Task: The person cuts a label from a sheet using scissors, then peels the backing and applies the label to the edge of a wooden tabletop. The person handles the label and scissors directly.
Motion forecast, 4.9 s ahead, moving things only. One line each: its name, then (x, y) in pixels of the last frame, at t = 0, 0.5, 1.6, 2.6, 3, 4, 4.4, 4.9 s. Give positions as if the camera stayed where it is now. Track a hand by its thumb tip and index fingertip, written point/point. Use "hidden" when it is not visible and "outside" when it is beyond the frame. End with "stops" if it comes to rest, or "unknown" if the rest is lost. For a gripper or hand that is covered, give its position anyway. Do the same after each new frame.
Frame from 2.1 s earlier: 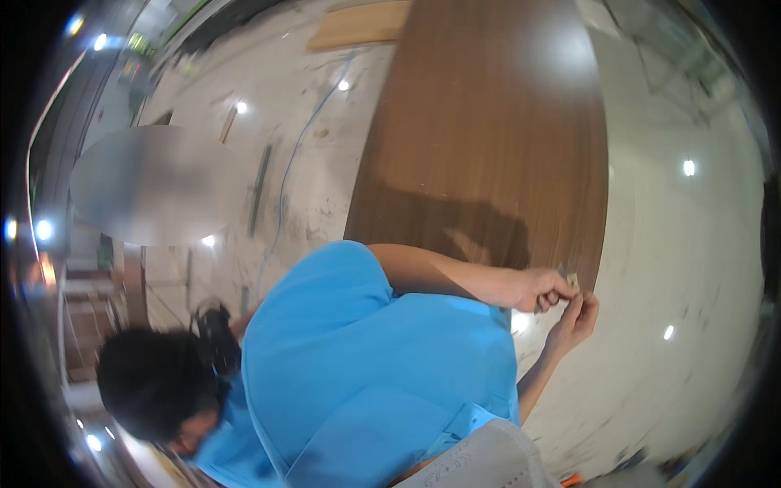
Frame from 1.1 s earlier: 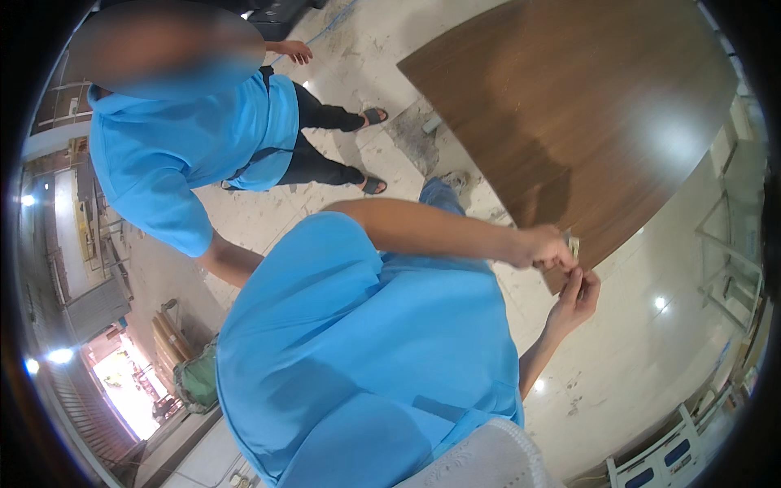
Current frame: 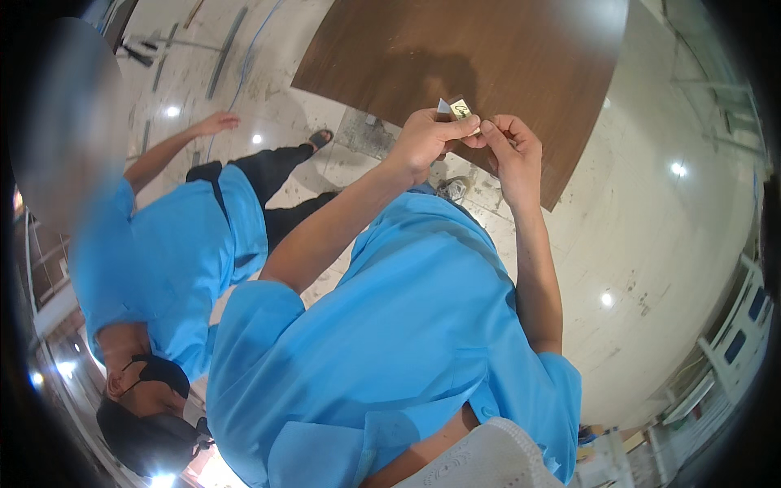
small gold label: (461, 111) (492, 115) (488, 146) (399, 188) (385, 207) (408, 203) (416, 199) (420, 200)
silver utility knife blade: (443, 109) (476, 114) (471, 146) (386, 197) (370, 209) (384, 207) (390, 203) (397, 201)
left hand: (476, 119)/(477, 130) (507, 127)/(504, 137) (502, 156)/(499, 169) (411, 200)/(413, 206) (394, 212)/(394, 208) (411, 211)/(412, 215) (423, 211)/(421, 213) (428, 212)/(424, 213)
right hand: (489, 124)/(484, 126) (515, 138)/(511, 136) (513, 171)/(508, 165) (425, 198)/(422, 200) (411, 213)/(409, 217) (427, 224)/(423, 221) (434, 222)/(430, 218) (437, 222)/(434, 220)

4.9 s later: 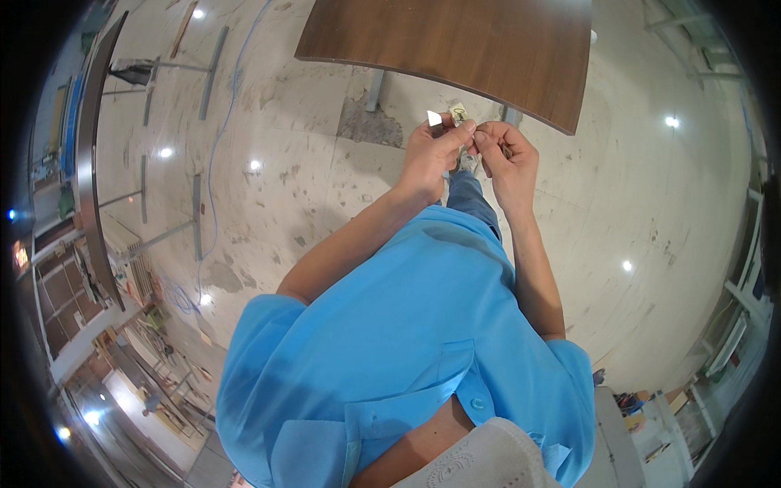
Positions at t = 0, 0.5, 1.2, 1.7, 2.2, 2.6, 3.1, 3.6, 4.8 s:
small gold label: (459, 116) (502, 103) (552, 96) (562, 97) (563, 98) (561, 101) (559, 101) (559, 102) (559, 108)
silver utility knife blade: (434, 121) (484, 105) (537, 93) (546, 92) (551, 93) (546, 95) (546, 97) (545, 97) (550, 103)
left hand: (470, 125)/(465, 130) (516, 115)/(509, 125) (565, 108)/(557, 115) (573, 111)/(565, 114) (579, 111)/(571, 115) (571, 112)/(562, 116) (573, 116)/(564, 119) (570, 113)/(561, 122) (576, 124)/(569, 125)
right hand: (480, 136)/(476, 136) (520, 130)/(514, 130) (567, 125)/(561, 123) (573, 126)/(568, 124) (573, 126)/(568, 124) (572, 126)/(567, 125) (572, 126)/(567, 127) (571, 130)/(565, 128) (570, 134)/(568, 133)

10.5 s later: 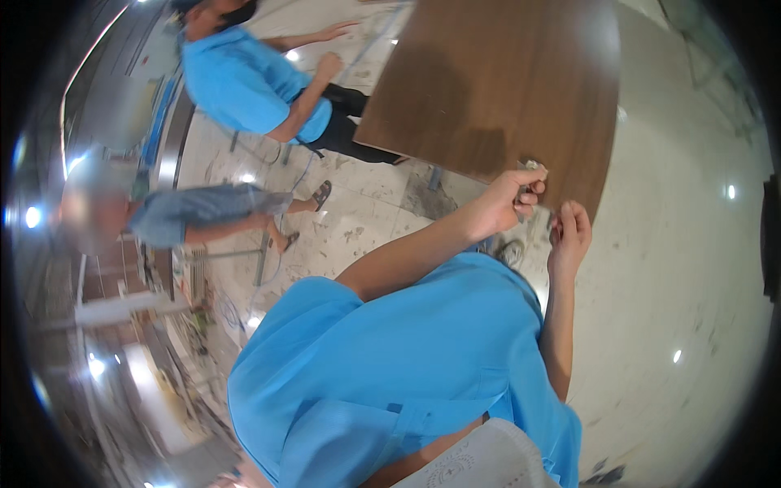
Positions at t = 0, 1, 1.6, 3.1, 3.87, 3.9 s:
small gold label: (536, 168) (392, 93) (377, 56) hidden hidden hidden
small gold label: hidden hidden (507, 149) (462, 111) (484, 139) (490, 139)
silver utility knife blade: (521, 167) (389, 107) (397, 100) (442, 94) (474, 114) (479, 113)
left hand: (539, 169)/(535, 176) (400, 99)/(402, 99) (412, 92)/(421, 96) (463, 90)/(469, 98) (490, 116)/(492, 129) (495, 117)/(495, 130)
right hand: (567, 205)/(562, 206) (570, 191)/(566, 192) (510, 120)/(503, 113) (482, 94)/(478, 92) (502, 122)/(497, 124) (507, 123)/(502, 126)

